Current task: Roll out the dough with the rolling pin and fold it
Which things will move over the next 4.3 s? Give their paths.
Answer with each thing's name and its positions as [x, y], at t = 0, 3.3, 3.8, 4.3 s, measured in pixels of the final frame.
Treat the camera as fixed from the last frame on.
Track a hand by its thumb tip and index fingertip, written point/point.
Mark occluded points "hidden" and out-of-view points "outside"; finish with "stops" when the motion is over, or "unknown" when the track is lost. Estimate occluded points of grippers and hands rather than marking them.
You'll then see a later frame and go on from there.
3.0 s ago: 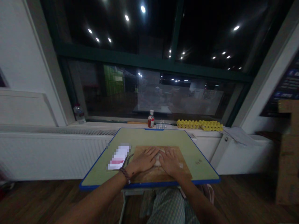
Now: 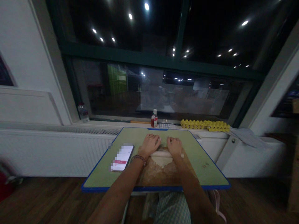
right hand: [169, 138]/[169, 141] [165, 145]/[164, 143] [164, 145]/[164, 143] [164, 139]/[165, 139]

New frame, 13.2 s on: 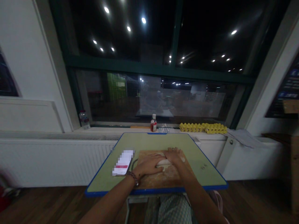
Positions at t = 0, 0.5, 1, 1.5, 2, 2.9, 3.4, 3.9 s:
wooden rolling pin: [164, 162] [164, 164] [163, 164] [163, 169] [164, 164] [162, 160] stops
left hand: [164, 171]/[167, 160] [166, 179]/[168, 161] [161, 156]/[157, 150] [163, 162]/[162, 155] [161, 154]/[158, 148] [158, 145]/[157, 146] [161, 148]/[158, 148] [159, 146]/[156, 148]

